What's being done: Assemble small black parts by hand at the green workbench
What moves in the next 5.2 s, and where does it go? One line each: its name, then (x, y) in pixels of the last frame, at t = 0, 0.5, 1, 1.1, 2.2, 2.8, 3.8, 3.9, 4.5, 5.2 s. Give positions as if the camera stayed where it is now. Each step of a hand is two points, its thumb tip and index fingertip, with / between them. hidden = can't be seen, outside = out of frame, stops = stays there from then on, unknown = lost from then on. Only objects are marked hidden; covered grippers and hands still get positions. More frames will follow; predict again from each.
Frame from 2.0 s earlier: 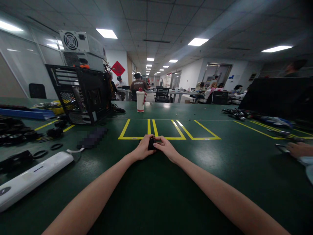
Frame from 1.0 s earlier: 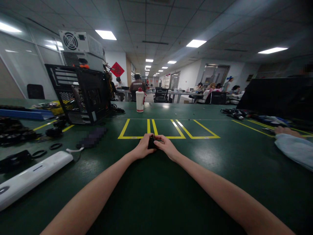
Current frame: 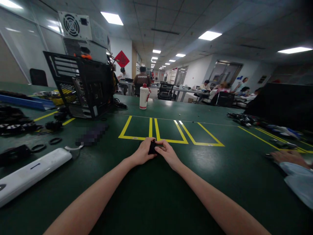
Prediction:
small black plastic housing: (152, 148) (152, 150) (152, 150) (152, 150) (152, 150) (152, 147) (153, 151) (153, 152) (151, 157) (151, 157)
left hand: (156, 155)/(157, 140) (155, 157)/(157, 141) (156, 157)/(156, 141) (156, 157)/(156, 141) (156, 157)/(157, 141) (154, 156)/(157, 140) (157, 159)/(159, 143) (157, 161)/(159, 144) (156, 166)/(158, 148) (156, 166)/(158, 148)
right hand: (157, 148)/(156, 144) (158, 149)/(157, 145) (157, 151)/(156, 146) (156, 152)/(157, 146) (157, 152)/(157, 147) (157, 151)/(155, 142) (159, 154)/(158, 147) (159, 153)/(158, 148) (157, 160)/(157, 153) (158, 159)/(157, 154)

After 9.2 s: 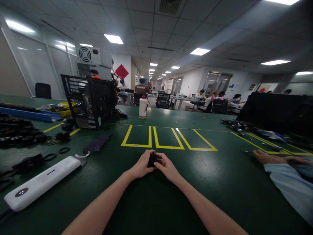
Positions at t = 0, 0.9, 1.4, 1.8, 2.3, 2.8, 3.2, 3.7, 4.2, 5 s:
small black plastic housing: (151, 161) (152, 158) (152, 162) (152, 161) (152, 161) (152, 161) (152, 161) (152, 160) (152, 159) (133, 153)
small black plastic cover piece: hidden hidden hidden hidden hidden hidden hidden (157, 159) (161, 161) (171, 159)
left hand: (156, 168)/(157, 152) (153, 167)/(157, 148) (155, 168)/(157, 150) (156, 169)/(158, 150) (155, 169)/(158, 152) (155, 169)/(158, 152) (156, 168)/(158, 151) (156, 168)/(157, 151) (156, 167)/(157, 151) (137, 159)/(138, 145)
right hand: (157, 164)/(155, 155) (156, 162)/(155, 154) (157, 164)/(156, 156) (157, 163)/(157, 158) (157, 164)/(157, 158) (156, 166)/(156, 158) (157, 166)/(156, 157) (157, 165)/(157, 157) (159, 166)/(160, 152) (171, 165)/(170, 152)

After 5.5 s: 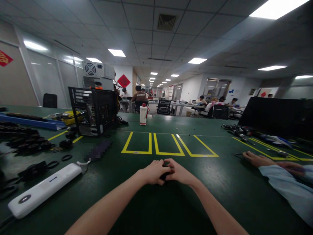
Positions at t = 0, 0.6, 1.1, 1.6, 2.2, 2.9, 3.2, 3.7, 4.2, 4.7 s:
small black plastic housing: (116, 175) (80, 210) (78, 205) (77, 202) (153, 158) (154, 159) stops
left hand: (164, 184)/(173, 172) (86, 214)/(94, 196) unknown
right hand: (167, 180)/(163, 161) (177, 163)/(176, 160) (178, 163)/(176, 160) (171, 163)/(170, 161) (156, 158)/(155, 155) (158, 161)/(156, 155) (158, 158)/(156, 155) (158, 158)/(156, 154) (158, 159)/(157, 156) (157, 162)/(156, 155)

